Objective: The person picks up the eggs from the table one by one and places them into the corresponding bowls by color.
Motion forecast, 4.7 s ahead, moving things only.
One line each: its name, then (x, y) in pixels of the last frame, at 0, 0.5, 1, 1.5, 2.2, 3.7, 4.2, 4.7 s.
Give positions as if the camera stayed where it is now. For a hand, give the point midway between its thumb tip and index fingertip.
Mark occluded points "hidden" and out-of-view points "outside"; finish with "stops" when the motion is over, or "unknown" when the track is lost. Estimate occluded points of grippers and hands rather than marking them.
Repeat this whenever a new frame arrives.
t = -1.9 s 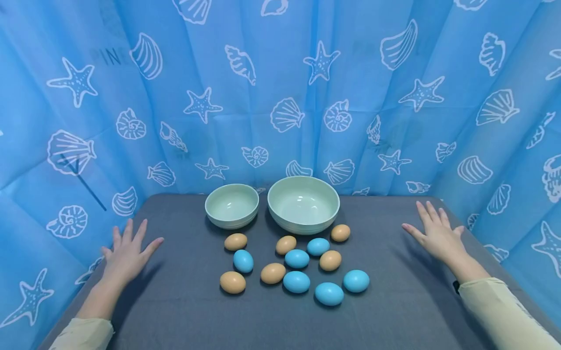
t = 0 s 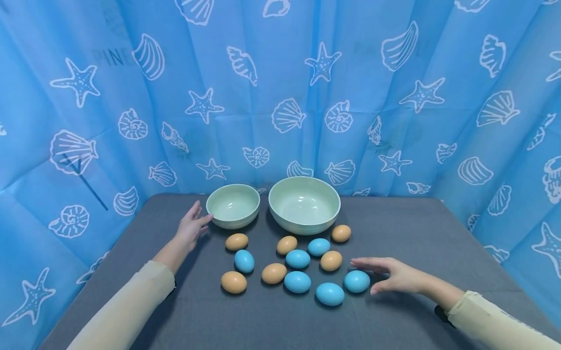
blue egg: (357, 281) (357, 282) (355, 276) (353, 261) (339, 242) (299, 213) (287, 207) (273, 201)
right hand: (367, 274) (362, 278) (361, 274) (360, 257) (347, 237) (308, 208) (296, 201) (282, 196)

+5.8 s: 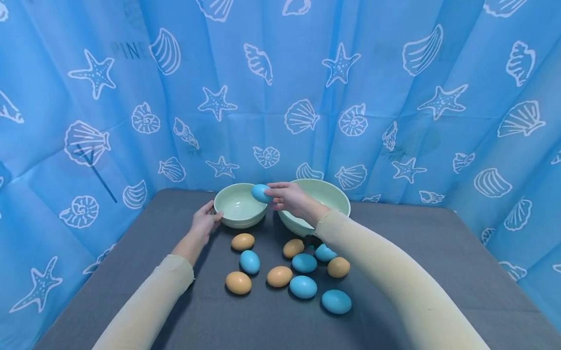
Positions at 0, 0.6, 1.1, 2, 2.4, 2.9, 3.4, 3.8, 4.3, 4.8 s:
blue egg: (262, 193) (250, 194) (239, 197) (234, 214) (234, 212) (239, 209) stops
right hand: (271, 189) (259, 190) (248, 192) (240, 211) (245, 206) (258, 201) (285, 196) (306, 202) (327, 219) (338, 249)

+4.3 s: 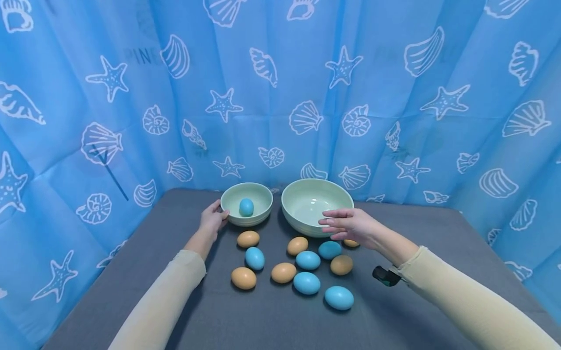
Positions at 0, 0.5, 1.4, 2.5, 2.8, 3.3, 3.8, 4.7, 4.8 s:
blue egg: (338, 297) (338, 297) (338, 297) (339, 295) (337, 284) (325, 256) (318, 245) (295, 226) (294, 224)
right hand: (330, 217) (341, 247) (346, 285) (344, 291) (342, 280) (332, 254) (323, 242) (304, 222) (301, 220)

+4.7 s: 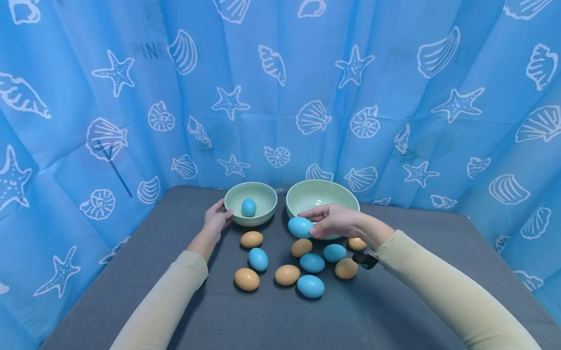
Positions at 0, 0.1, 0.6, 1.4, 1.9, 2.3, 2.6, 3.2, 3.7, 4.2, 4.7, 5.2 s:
blue egg: (301, 227) (299, 226) (289, 214) (272, 202) (265, 198) (255, 202) (250, 204) (249, 212) (249, 214) (254, 213) stops
right hand: (309, 224) (307, 222) (298, 211) (281, 199) (272, 197) (263, 199) (259, 200) (256, 209) (257, 209) (263, 201) (287, 204) (305, 214)

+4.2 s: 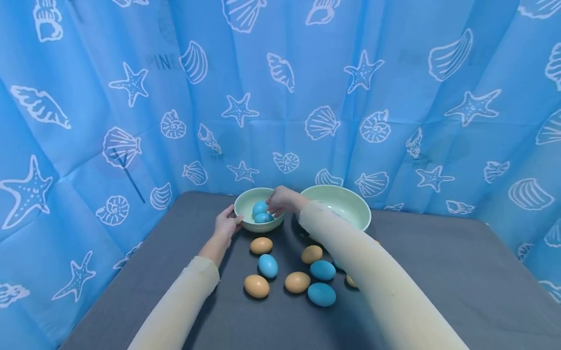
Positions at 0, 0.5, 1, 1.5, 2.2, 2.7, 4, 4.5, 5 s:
right hand: (272, 206) (296, 210) (315, 219) (323, 234) (336, 257) (338, 272) (329, 291) stops

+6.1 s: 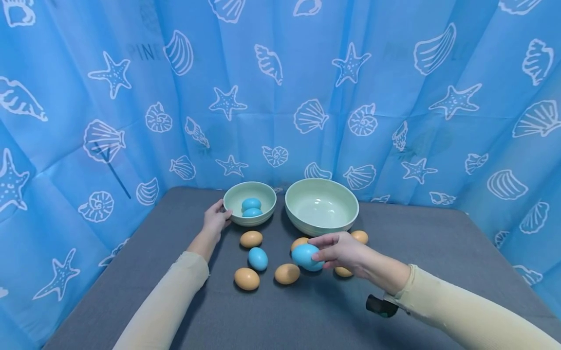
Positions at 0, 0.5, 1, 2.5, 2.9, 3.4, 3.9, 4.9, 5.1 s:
blue egg: (306, 256) (297, 243) (287, 230) (258, 201) (252, 206) (251, 210) stops
right hand: (314, 250) (306, 238) (296, 225) (267, 198) (261, 203) (258, 208) (259, 210) (295, 202) (304, 212)

